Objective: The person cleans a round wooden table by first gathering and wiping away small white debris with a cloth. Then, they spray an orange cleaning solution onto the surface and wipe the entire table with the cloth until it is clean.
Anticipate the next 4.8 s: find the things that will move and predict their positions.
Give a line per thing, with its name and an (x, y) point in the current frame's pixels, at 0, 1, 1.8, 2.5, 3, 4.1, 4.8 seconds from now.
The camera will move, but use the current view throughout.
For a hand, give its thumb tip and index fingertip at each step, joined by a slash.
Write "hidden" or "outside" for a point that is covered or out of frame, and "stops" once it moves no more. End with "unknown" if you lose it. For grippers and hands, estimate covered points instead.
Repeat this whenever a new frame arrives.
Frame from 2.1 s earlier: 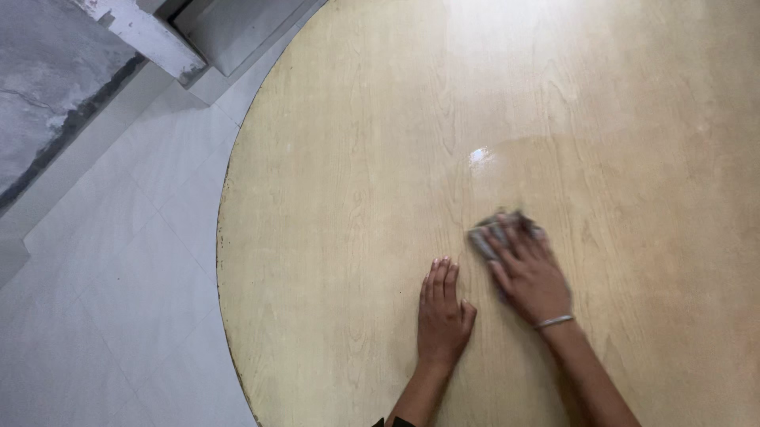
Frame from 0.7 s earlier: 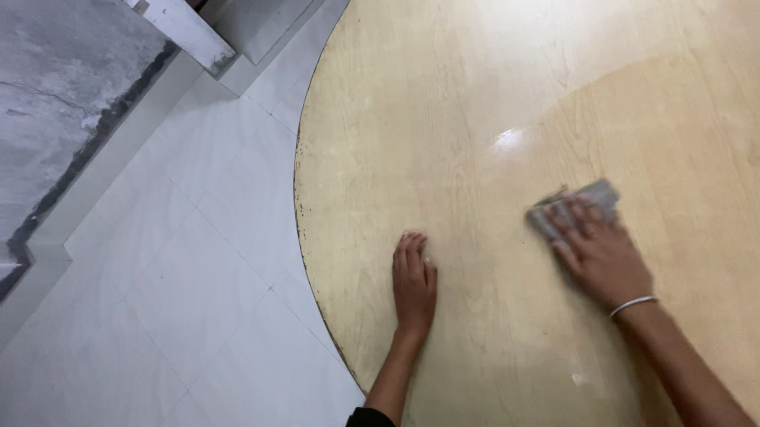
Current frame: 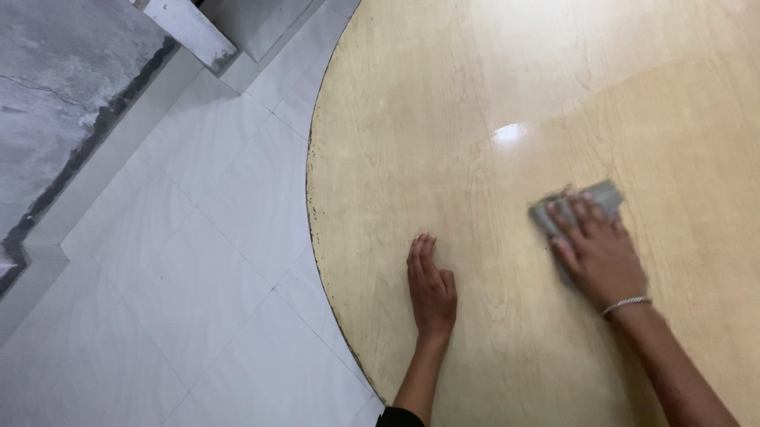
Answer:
gray cleaning cloth: (577, 218) (430, 201) (412, 278) (468, 291) (438, 301) outside outside
left hand: (439, 268)/(430, 237) (420, 268)/(408, 246) (362, 286)/(361, 262) (406, 302)/(403, 278) (403, 332)/(402, 310) outside/(664, 405) outside
right hand: (553, 241)/(550, 200) (407, 219)/(403, 188) (397, 306)/(382, 275) (453, 325)/(438, 290) (414, 320)/(407, 289) outside outside

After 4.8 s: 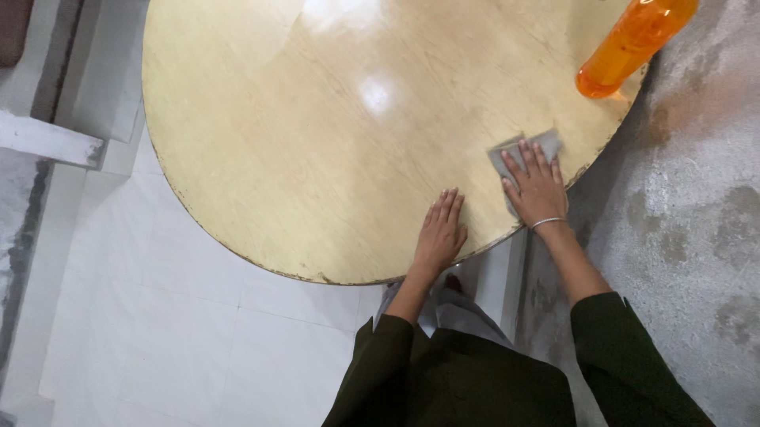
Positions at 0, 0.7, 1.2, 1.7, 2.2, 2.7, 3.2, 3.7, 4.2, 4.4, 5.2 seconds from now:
gray cleaning cloth: (525, 164) (555, 156) (551, 142) (558, 123) (625, 111) (620, 124) (486, 120) (465, 119) (517, 97) (514, 106) (545, 100)
orange spray bottle: (629, 45) (629, 45) (629, 45) (629, 45) (629, 45) (642, 50) (456, 54) (428, 64) (406, 76) stops
left hand: (464, 227)/(458, 194) (501, 213)/(495, 172) (501, 199)/(500, 161) (512, 164)/(512, 126) (573, 114)/(562, 73) (633, 85)/(613, 39) (469, 87)/(439, 65) (446, 100)/(412, 80) (430, 133)/(411, 144) (463, 136)/(456, 144) (508, 141)/(501, 117)
right hand: (504, 182)/(505, 152) (526, 171)/(533, 139) (522, 160)/(531, 128) (538, 146)/(542, 114) (647, 94)/(651, 86) (635, 85)/(635, 77) (473, 82)/(468, 75) (450, 91)/(443, 76) (513, 79)/(519, 71) (511, 134)/(505, 102) (518, 124)/(532, 91)

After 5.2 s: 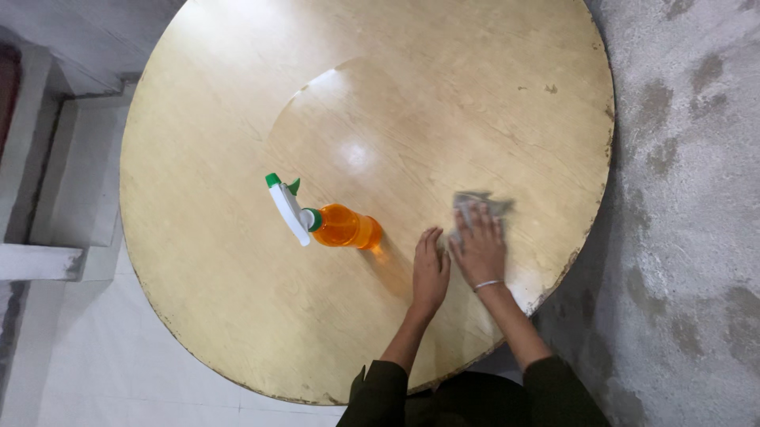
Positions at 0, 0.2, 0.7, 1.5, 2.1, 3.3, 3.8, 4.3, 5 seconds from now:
gray cleaning cloth: (480, 212) (487, 193) (552, 156) (434, 167) (493, 93) (444, 35) (408, 59) (513, 59) (529, 91)
left hand: (447, 253)/(439, 230) (453, 253)/(442, 225) (459, 251)/(440, 220) (408, 215)/(392, 198) (394, 204)/(379, 191) (403, 129)/(384, 123) (417, 115)/(398, 105) (486, 98)/(471, 82) (491, 93)/(481, 80)
right hand: (457, 235)/(466, 204) (462, 219)/(468, 188) (514, 175)/(543, 144) (422, 201)/(421, 167) (463, 115)/(486, 81) (431, 62)/(435, 33) (398, 87)/(396, 60) (486, 90)/(498, 58) (502, 120)/(511, 86)

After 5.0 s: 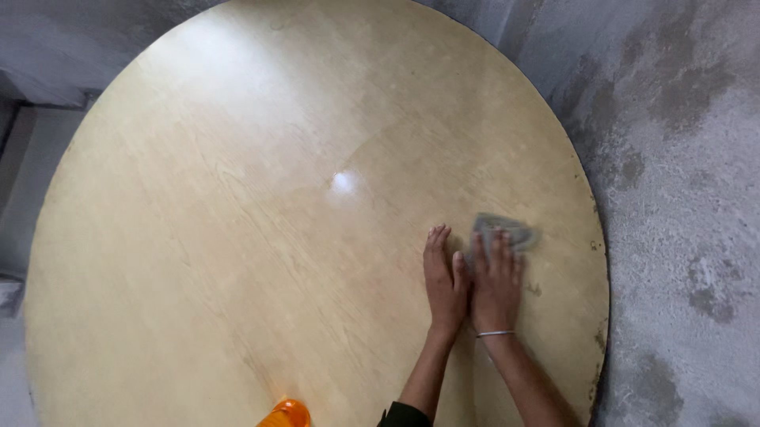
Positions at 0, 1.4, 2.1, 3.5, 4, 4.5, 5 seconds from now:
gray cleaning cloth: (501, 237) (496, 356) (365, 408) (576, 357) (572, 376) (424, 368) (324, 366)
orange spray bottle: (285, 416) (285, 416) (285, 416) (580, 297) (586, 271) stops
left hand: (457, 253)/(447, 230) outside/(482, 421) outside (583, 355)/(549, 302) (551, 371)/(529, 313) outside/(295, 408) outside/(271, 403)
right hand: (469, 264)/(481, 229) (467, 380)/(475, 347) outside/(351, 413) (562, 346)/(582, 327) (561, 375)/(601, 357) (401, 392)/(408, 361) (311, 392)/(315, 358)

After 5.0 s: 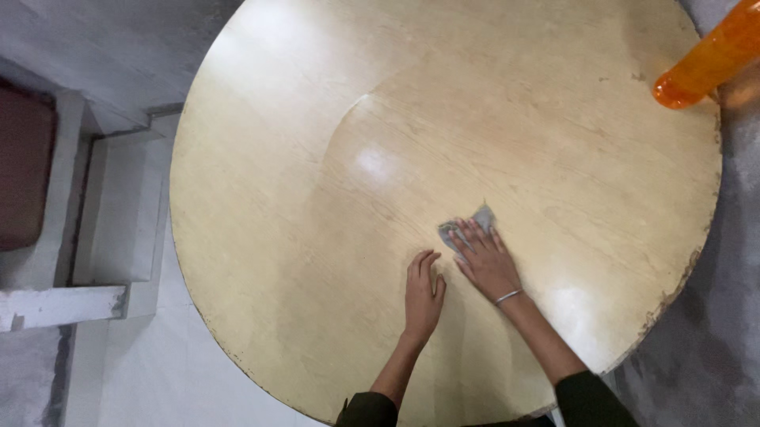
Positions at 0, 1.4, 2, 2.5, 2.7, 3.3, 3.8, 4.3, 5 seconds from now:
gray cleaning cloth: (468, 230) (669, 270) (568, 270) (478, 247) (525, 201) (530, 180) (441, 169) (377, 141) (367, 189)
left hand: (442, 276)/(437, 254) (505, 332)/(492, 280) (414, 315)/(404, 274) (362, 245)/(359, 208) (370, 251)/(370, 209) (358, 224)/(359, 164) (357, 218)/(360, 159) (354, 219)/(361, 160) (348, 229)/(334, 185)
right hand: (460, 255)/(459, 225) (619, 270)/(659, 250) (530, 269)/(564, 254) (453, 258)/(473, 234) (487, 197)/(523, 184) (498, 184)/(528, 167) (425, 192)/(431, 166) (364, 165)/(365, 140) (350, 210)/(355, 187)

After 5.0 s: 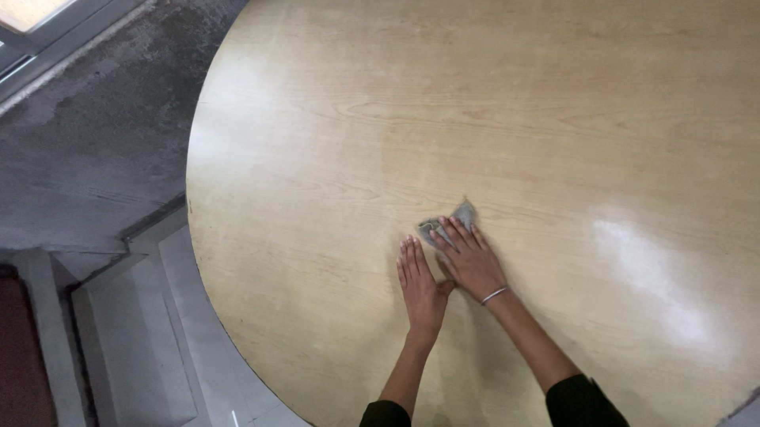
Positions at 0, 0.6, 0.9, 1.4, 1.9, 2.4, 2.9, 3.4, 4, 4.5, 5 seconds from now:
gray cleaning cloth: (449, 227) (570, 236) (618, 262) (690, 263) (705, 266) (643, 288) (517, 309) (462, 259) (475, 224) (380, 184) (377, 122)
left hand: (450, 280)/(416, 238) (521, 297)/(516, 260) (571, 299)/(567, 258) (590, 318)/(579, 261) (574, 319)/(564, 282) (496, 367)/(475, 334) (469, 352)/(451, 320) (389, 273)/(389, 252) (361, 196)/(351, 168) (351, 195)/(346, 168) (348, 188)/(340, 161)
right hand: (440, 258)/(434, 230) (535, 257)/(552, 228) (602, 297)/(604, 261) (649, 287)/(670, 254) (648, 273)/(689, 250) (599, 307)/(619, 276) (538, 300)/(532, 276) (475, 251)/(475, 236) (459, 231)/(476, 207) (371, 204)/(369, 171) (352, 143)/(356, 113)

